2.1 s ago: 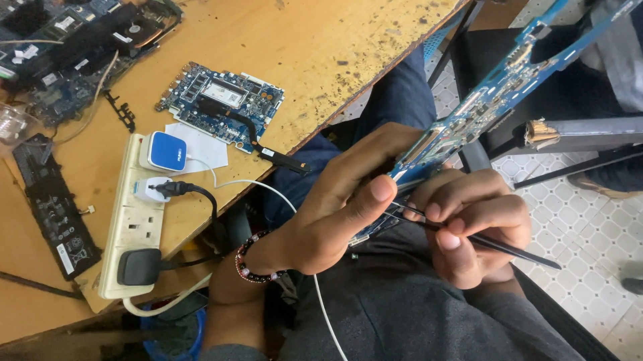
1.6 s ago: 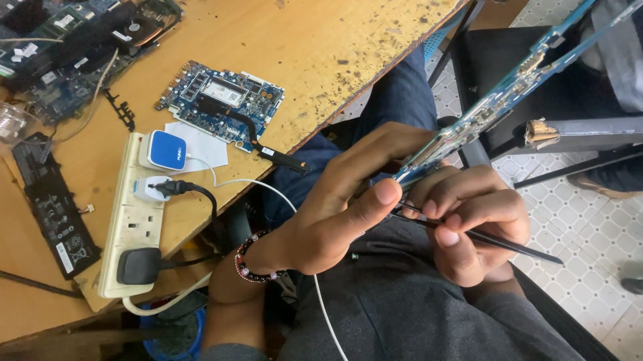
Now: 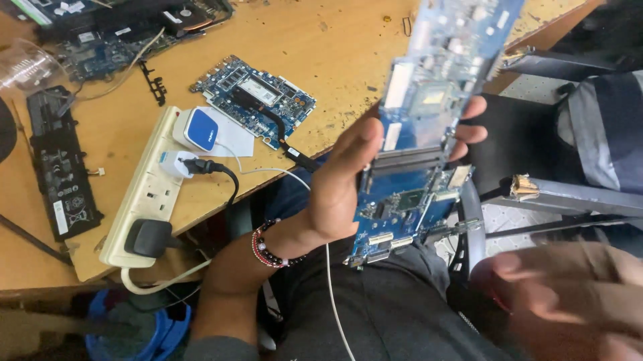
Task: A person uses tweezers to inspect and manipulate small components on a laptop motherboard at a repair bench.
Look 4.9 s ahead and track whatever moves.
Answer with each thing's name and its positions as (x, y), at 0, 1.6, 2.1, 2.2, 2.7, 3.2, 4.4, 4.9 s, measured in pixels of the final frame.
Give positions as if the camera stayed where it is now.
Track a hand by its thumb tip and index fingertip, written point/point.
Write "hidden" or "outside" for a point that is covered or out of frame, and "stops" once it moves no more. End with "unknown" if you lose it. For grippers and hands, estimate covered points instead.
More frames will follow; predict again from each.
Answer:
large blue laptop motherboard: (427, 110) (385, 95) (374, 100) (378, 98) (376, 100) (396, 102) (467, 129) (491, 155)
black tweezers: hidden hidden hidden hidden hidden hidden (518, 243) (523, 256)
left hand: (376, 126)/(452, 93) (316, 122)/(369, 100) (307, 121)/(412, 67) (310, 120)/(415, 67) (309, 123)/(418, 70) (331, 139)/(429, 83) (407, 172)/(478, 120) (425, 201)/(486, 142)

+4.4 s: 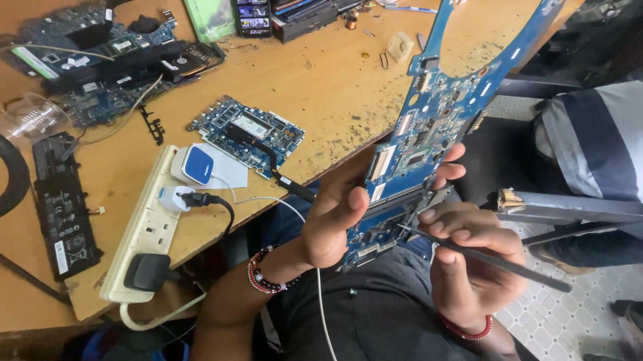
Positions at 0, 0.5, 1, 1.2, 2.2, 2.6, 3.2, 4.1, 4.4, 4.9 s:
large blue laptop motherboard: (417, 156) (441, 178) (447, 182) (447, 183) (442, 170) (445, 179) (451, 182) (449, 179) (448, 181) (449, 185)
black tweezers: (484, 258) (490, 270) (491, 268) (491, 266) (488, 249) (502, 261) (498, 274) (489, 279) (489, 278) (494, 281)
left hand: (363, 198)/(431, 147) (384, 223)/(440, 166) (393, 222)/(454, 174) (394, 223)/(452, 170) (400, 200)/(450, 174) (395, 196)/(388, 224) (403, 201)/(429, 204) (402, 199)/(461, 194) (402, 201)/(454, 195) (400, 200)/(386, 231)
right hand: (444, 250)/(457, 242) (444, 255)/(454, 249) (447, 254)/(454, 248) (445, 253)/(450, 245) (446, 242)/(453, 234) (454, 247)/(470, 248) (445, 252)/(466, 255) (442, 253)/(462, 258) (443, 253)/(464, 258) (449, 257)/(468, 261)

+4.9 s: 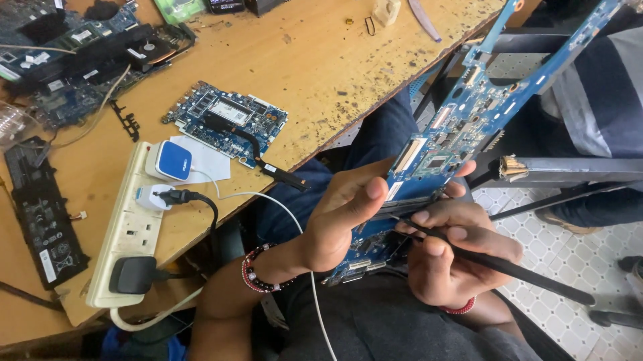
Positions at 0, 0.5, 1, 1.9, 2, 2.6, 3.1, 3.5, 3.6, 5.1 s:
left hand: (380, 183)/(371, 217) (380, 183)/(416, 197) (377, 186)/(422, 189) (382, 192)/(452, 170) (381, 192)/(451, 170) (381, 190)/(448, 175) (373, 198)/(448, 173) (374, 205)/(452, 183) (376, 205)/(452, 183) (377, 204)/(451, 176)

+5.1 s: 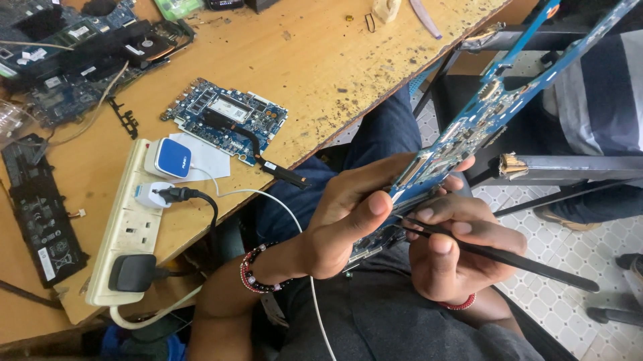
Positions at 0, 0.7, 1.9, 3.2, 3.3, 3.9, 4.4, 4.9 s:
black tweezers: (496, 255) (495, 261) (489, 237) (488, 239) (488, 239) (490, 244) (485, 246) (489, 241)
left hand: (381, 200)/(454, 172) (386, 204)/(455, 178) (390, 190)/(450, 154) (395, 193)/(445, 155) (396, 194)/(447, 157) (394, 192)/(446, 152) (393, 187)/(442, 152) (395, 193)/(447, 152)
right hand: (445, 237)/(465, 236) (446, 246)/(466, 244) (445, 229)/(460, 220) (442, 232)/(458, 223) (442, 232)/(458, 223) (440, 233)/(459, 227) (436, 231)/(453, 227) (442, 234)/(459, 225)

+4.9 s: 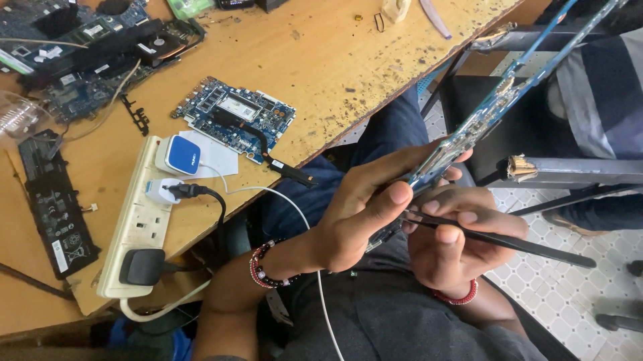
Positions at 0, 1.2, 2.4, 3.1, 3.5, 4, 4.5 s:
black tweezers: (497, 240) (489, 239) (490, 234) (488, 237) (488, 238) (485, 248) (486, 243)
left hand: (404, 189)/(456, 150) (402, 186)/(450, 150) (405, 189)/(448, 144) (403, 188)/(447, 140) (403, 187)/(448, 141) (401, 187)/(450, 144) (405, 191)/(452, 144)
right hand: (450, 233)/(467, 224) (444, 228)/(451, 221) (450, 226)/(450, 220) (447, 226)/(447, 218) (446, 226)/(448, 219) (444, 232)/(449, 225) (447, 231)/(449, 224)

